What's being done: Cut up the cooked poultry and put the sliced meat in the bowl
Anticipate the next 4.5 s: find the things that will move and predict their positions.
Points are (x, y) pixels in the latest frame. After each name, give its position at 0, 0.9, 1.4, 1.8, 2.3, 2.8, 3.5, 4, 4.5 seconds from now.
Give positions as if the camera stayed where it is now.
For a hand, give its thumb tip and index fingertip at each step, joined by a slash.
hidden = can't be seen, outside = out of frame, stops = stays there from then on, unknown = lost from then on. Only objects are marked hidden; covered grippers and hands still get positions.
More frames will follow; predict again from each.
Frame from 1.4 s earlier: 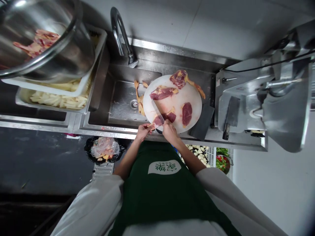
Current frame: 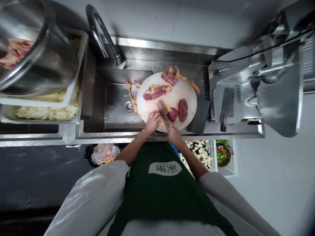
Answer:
steel kitchen cleaver: (163, 114) (166, 124) (158, 112) (172, 127) (161, 118) (161, 132) (179, 115) (164, 110) (174, 111)
poultry strip with yellow skin: (160, 121) (160, 121) (158, 120) (158, 119) (164, 120) (169, 122) (162, 96) hidden hidden
left hand: (162, 120)/(164, 118) (161, 120)/(162, 119) (158, 120)/(159, 119) (150, 117)/(150, 117) (158, 121)/(160, 120) (177, 115)/(179, 115) (161, 96)/(160, 94) unknown
right hand: (171, 133)/(170, 128) (171, 134)/(171, 133) (165, 128)/(165, 124) (179, 140)/(180, 139) (167, 132)/(168, 128) (170, 140)/(169, 136) (182, 129)/(182, 127) (173, 125)/(173, 122) (181, 122)/(182, 121)

